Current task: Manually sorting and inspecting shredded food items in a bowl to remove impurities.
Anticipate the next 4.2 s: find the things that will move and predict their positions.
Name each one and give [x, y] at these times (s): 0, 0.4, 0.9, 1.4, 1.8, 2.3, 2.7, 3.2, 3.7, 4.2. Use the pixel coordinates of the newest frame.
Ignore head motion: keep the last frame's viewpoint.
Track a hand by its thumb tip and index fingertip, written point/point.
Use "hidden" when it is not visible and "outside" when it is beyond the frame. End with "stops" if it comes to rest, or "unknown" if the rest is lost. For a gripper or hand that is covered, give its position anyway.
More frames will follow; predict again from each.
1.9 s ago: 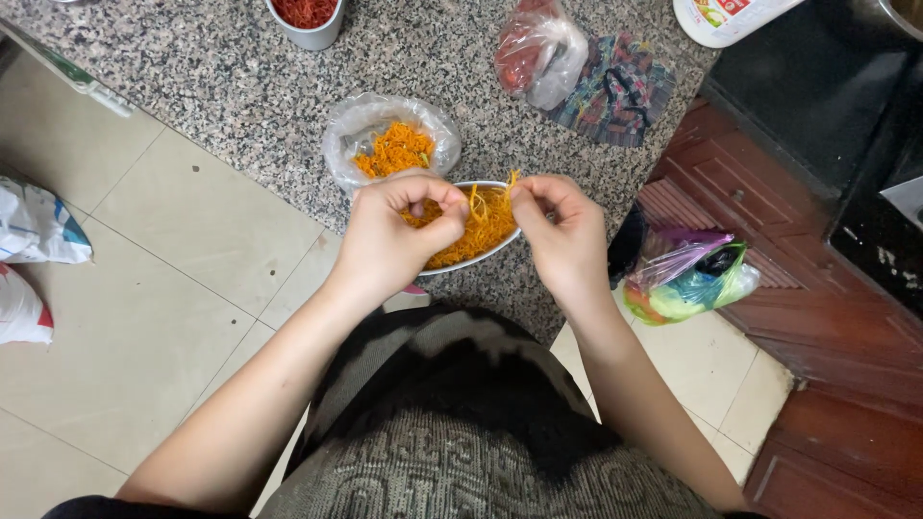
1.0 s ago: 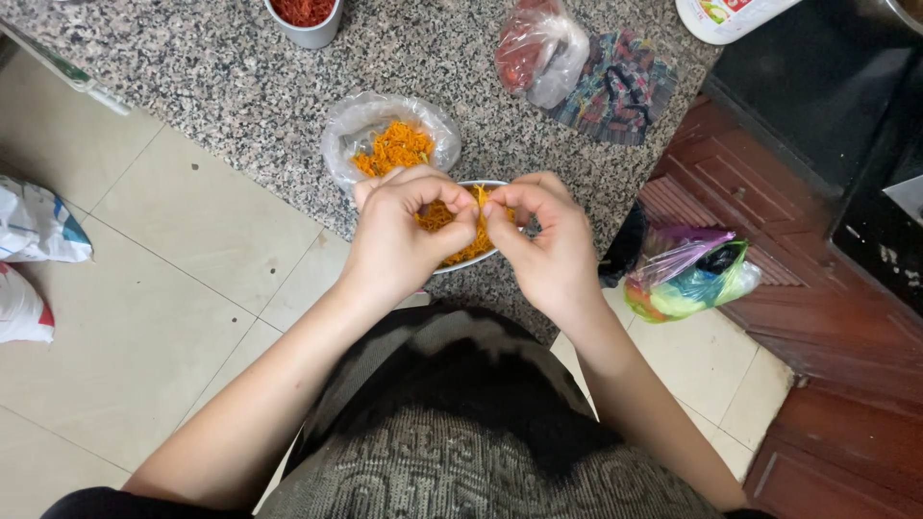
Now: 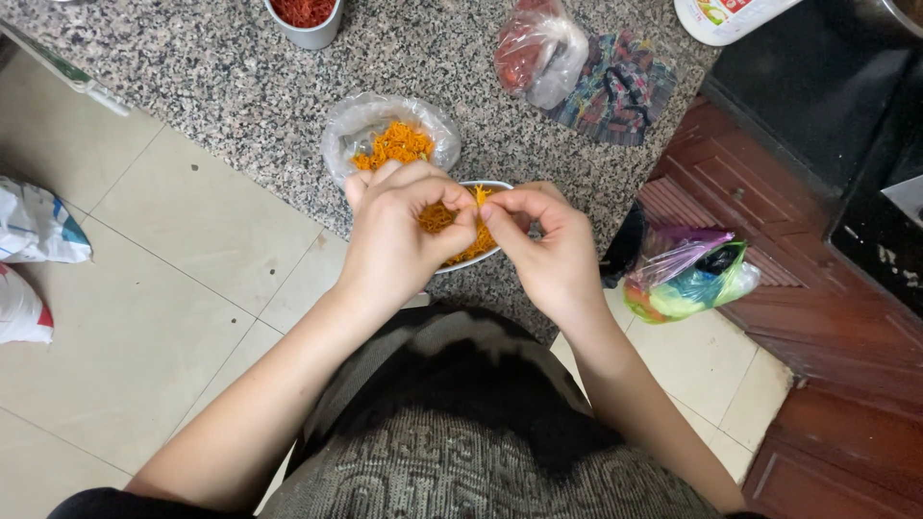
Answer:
pinch of orange shreds: [480, 198] [486, 201] [495, 184] hidden hidden hidden hidden hidden hidden hidden
pinch of orange shreds: hidden hidden hidden hidden hidden hidden [425, 235] [451, 225] [458, 224] [461, 221]
left hand: [474, 219]/[460, 213] [474, 223]/[462, 217] [430, 212]/[427, 207] [420, 239]/[410, 236] [412, 246]/[396, 244] [400, 246]/[413, 232] [418, 240]/[411, 233] [442, 230]/[441, 226] [454, 234]/[445, 225] [453, 230]/[446, 222]
right hand: [489, 216]/[489, 209] [494, 216]/[493, 211] [506, 205]/[503, 191] [496, 214]/[503, 207] [500, 227]/[500, 217] [488, 233]/[494, 222] [487, 230]/[492, 222] [463, 229]/[461, 222] [465, 225]/[463, 223] [469, 221]/[466, 219]

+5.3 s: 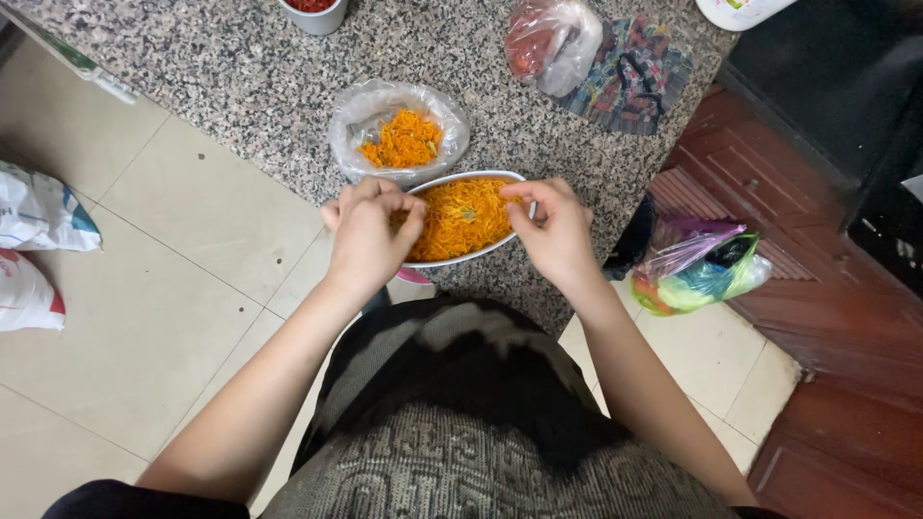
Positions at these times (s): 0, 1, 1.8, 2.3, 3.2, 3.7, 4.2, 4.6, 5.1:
pinch of orange shreds: hidden hidden [410, 124] [391, 124] [487, 184] [496, 193] stops
left hand: [420, 213]/[415, 208] [380, 179]/[377, 167] [395, 129]/[397, 127] [392, 132]/[382, 130] [477, 184]/[485, 196] [476, 202]/[482, 198] [486, 217]/[478, 203] [480, 216]/[477, 201] [488, 219]/[483, 203]
right hand: [511, 210]/[506, 191] [510, 235]/[506, 215] [542, 229]/[545, 219] [525, 226]/[526, 217] [507, 206]/[512, 188] [510, 204]/[509, 198] [498, 214]/[510, 206] [504, 213]/[505, 194] [496, 209]/[503, 200]

